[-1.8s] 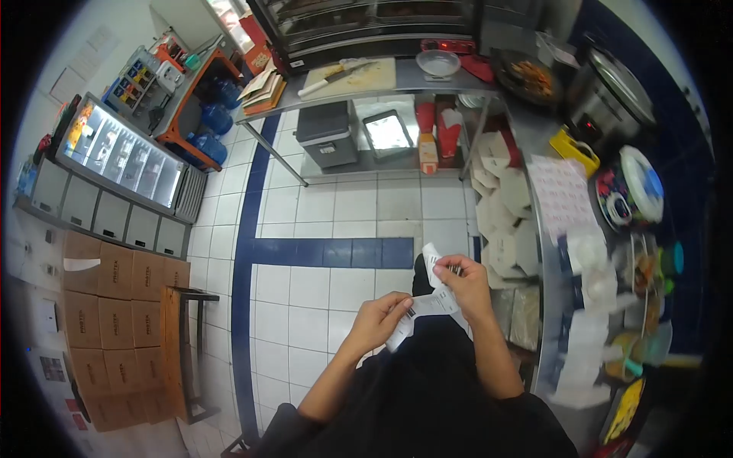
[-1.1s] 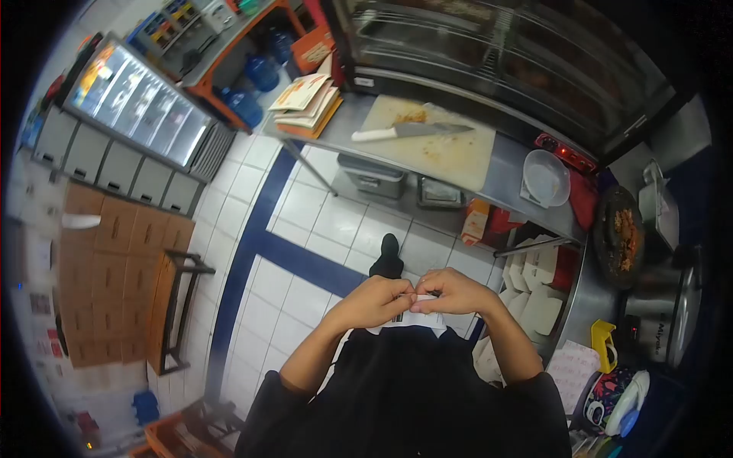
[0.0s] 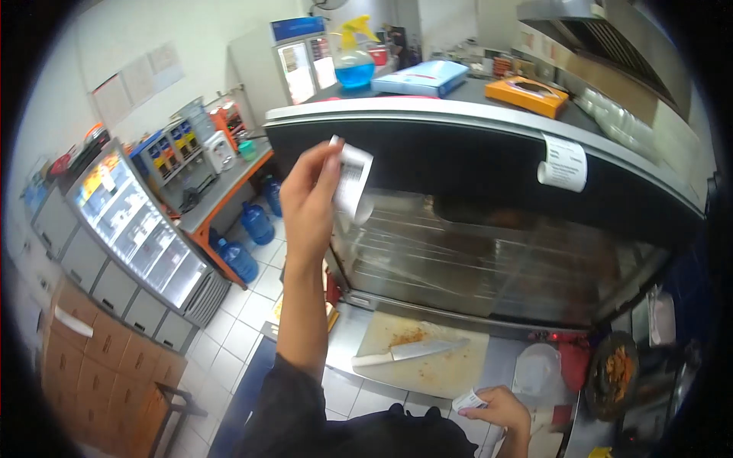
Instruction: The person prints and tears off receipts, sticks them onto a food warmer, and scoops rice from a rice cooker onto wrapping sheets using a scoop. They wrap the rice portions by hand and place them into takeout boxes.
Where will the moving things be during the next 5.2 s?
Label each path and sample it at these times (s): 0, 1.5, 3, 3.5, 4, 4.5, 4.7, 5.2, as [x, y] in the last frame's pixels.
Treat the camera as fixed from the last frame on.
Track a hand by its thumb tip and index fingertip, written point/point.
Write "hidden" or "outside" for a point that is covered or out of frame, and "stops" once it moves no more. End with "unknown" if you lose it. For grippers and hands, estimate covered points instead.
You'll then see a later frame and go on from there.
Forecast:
white paper receipt: [353, 181] [320, 131] stops
white paper receipt: [467, 402] [440, 410] [456, 357] [447, 212] [466, 143] [493, 151] [508, 152] [513, 149]
white paper receipt: hidden hidden [454, 375] [496, 353] [468, 385] [477, 372] [480, 373] [489, 368]
left hand: [335, 159]/[336, 143] [314, 156]/[311, 112] [457, 358]/[456, 341] [448, 212]/[449, 188] [475, 132]/[476, 112] [499, 155]/[495, 118] [518, 160]/[510, 125] [516, 155]/[506, 118]
right hand: [463, 415]/[465, 410] [436, 422]/[437, 415] [461, 364]/[460, 367] [492, 359]/[503, 343] [474, 387]/[471, 382] [482, 372]/[480, 368] [480, 378]/[480, 363] [482, 376]/[479, 369]

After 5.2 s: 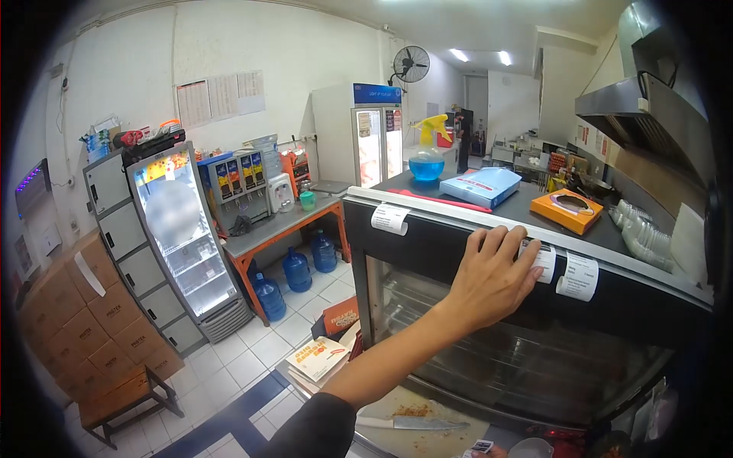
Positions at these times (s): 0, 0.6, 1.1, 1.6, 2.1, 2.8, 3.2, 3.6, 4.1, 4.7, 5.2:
white paper receipt: [541, 261] [531, 260] [524, 255] [524, 255] [529, 256] [536, 258] [543, 244] [543, 244] [543, 244] hidden hidden
white paper receipt: [481, 449] [550, 399] [608, 306] [608, 296] [604, 292] [604, 289] [610, 286] [610, 286] [610, 286] hidden hidden
left hand: [537, 270]/[535, 240] [524, 272]/[534, 244] [520, 271]/[533, 246] [526, 271]/[536, 245] [526, 273]/[535, 245] [530, 276]/[541, 248] [513, 266]/[506, 223] [452, 457]/[463, 443] outside unknown
right hand: [472, 453]/[471, 447] [546, 399]/[578, 371] [619, 288]/[618, 272] [621, 290]/[625, 274] [618, 286]/[622, 274] [621, 288]/[622, 272] [646, 274]/[656, 260] [516, 329]/[525, 314] [572, 429]/[576, 420] unknown

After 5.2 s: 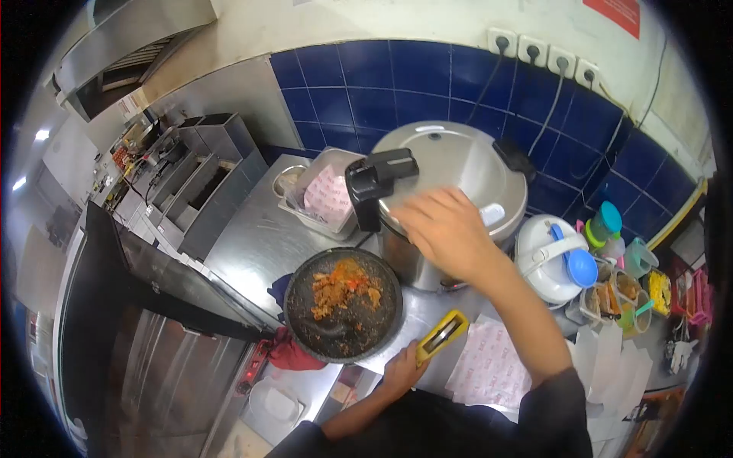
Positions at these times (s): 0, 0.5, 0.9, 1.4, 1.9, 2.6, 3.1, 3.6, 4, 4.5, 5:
yellow tape dispenser: [441, 335] [415, 325] [412, 327] [405, 326] [420, 312] [416, 322] stops
large steel rice cooker lid: [449, 174] [444, 181] [537, 103] [566, 110] [566, 120] stops
blue plastic rice scoop: [578, 264] [578, 264] [578, 264] [578, 264] [589, 302] [434, 160] [455, 176] [475, 229] [457, 209] [444, 232] [438, 227]
left hand: [428, 360]/[416, 341] [413, 352]/[396, 329] [415, 353]/[397, 329] [423, 351]/[398, 330] [456, 321]/[443, 305] [421, 168]/[414, 160] [448, 179]/[440, 178] [457, 225]/[460, 217] [437, 199]/[445, 189] [430, 215]/[432, 218] [426, 217]/[424, 218]
right hand: [414, 228]/[395, 207] [383, 151]/[349, 142] [520, 15]/[515, 2] [623, 66]/[604, 67] [589, 330]/[593, 321] [499, 247]/[531, 230] [483, 246]/[517, 224] [499, 260]/[520, 221] [498, 264]/[519, 222] stops

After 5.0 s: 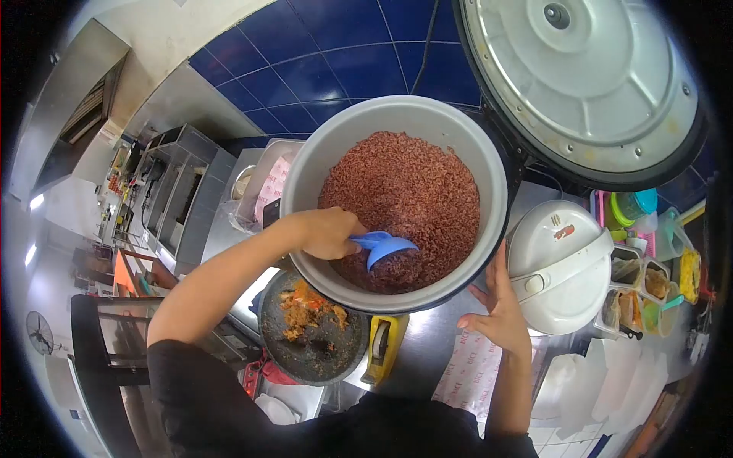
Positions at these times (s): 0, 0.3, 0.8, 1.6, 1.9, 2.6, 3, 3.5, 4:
blue plastic rice scoop: [387, 246] [406, 251] [423, 237] [374, 218] [400, 229] [413, 268] [396, 247] [396, 354] [461, 363]
portion of red rice: hidden hidden hidden hidden hidden [416, 284] [405, 255] [411, 361] [466, 361]
left hand: [356, 250]/[359, 244] [375, 255]/[379, 248] [394, 248]/[404, 236] [352, 230]/[357, 223] [372, 237]/[379, 221] [377, 263]/[385, 260] [360, 234]/[350, 250] [374, 393]/[385, 392] [446, 386]/[451, 386]
right hand: [453, 331]/[503, 238] [460, 329]/[506, 238] [465, 329]/[504, 240] [499, 363]/[508, 347] [501, 382]/[507, 371] [468, 366]/[472, 355] [494, 385]/[500, 376] [494, 400]/[527, 389] [498, 403]/[519, 393]

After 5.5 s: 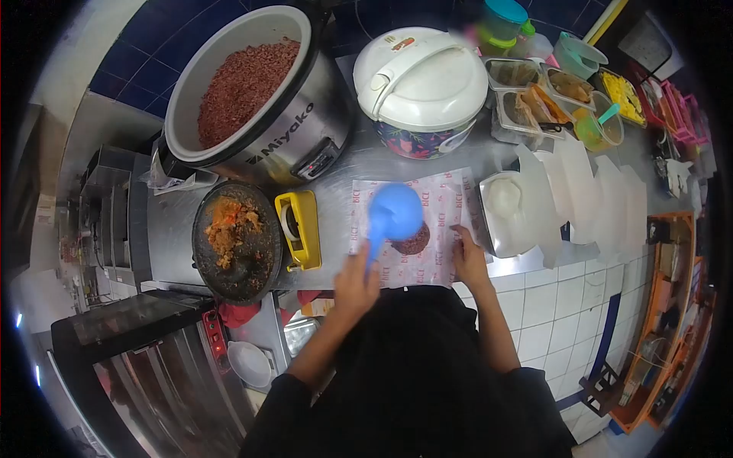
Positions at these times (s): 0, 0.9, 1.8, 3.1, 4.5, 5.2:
blue plastic rice scoop: [393, 214] [283, 79] stops
pink-printed wrapping sheet: [412, 235] [411, 236] [415, 241] [408, 254] [403, 225] [410, 252]
left hand: [374, 265]/[363, 240] [380, 288]/[374, 276] [406, 250]/[391, 215] [381, 269]/[388, 261] [391, 248]/[383, 241] [381, 264]/[383, 248]
right hand: [454, 247]/[453, 230] [395, 289]/[393, 282] [442, 244]/[450, 244] [409, 276]/[413, 263] [408, 256]/[409, 242] [424, 262]/[422, 245]

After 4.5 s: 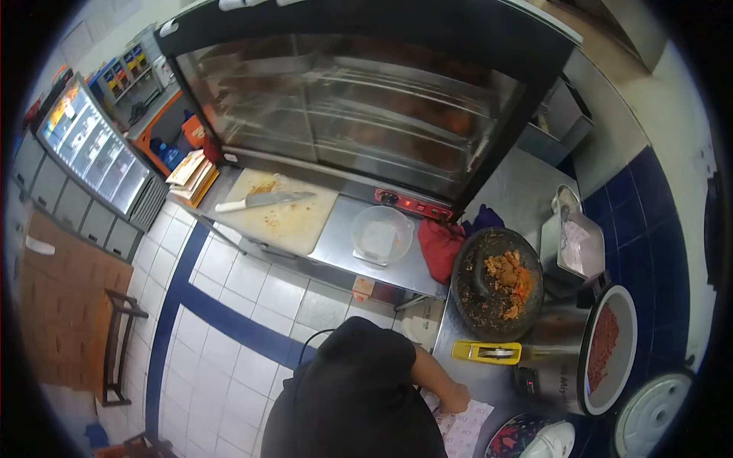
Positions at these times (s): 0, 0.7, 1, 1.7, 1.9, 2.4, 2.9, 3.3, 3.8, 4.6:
blue plastic rice scoop: [589, 385] [589, 385] [589, 385] [589, 385] [589, 385] [589, 385] [589, 385] [589, 385] [599, 373] [612, 356]
pink-printed wrapping sheet: [441, 410] [442, 426] [444, 430] outside outside outside hidden hidden hidden hidden
left hand: [441, 412]/[448, 406] [444, 414]/[456, 418] [450, 420]/[456, 420] [465, 454]/outside outside outside [548, 427]/[552, 421] [601, 384]/[600, 373] unknown
right hand: [439, 430]/[447, 431] [427, 437]/[441, 439] [430, 436]/[443, 442] outside outside outside outside outside unknown

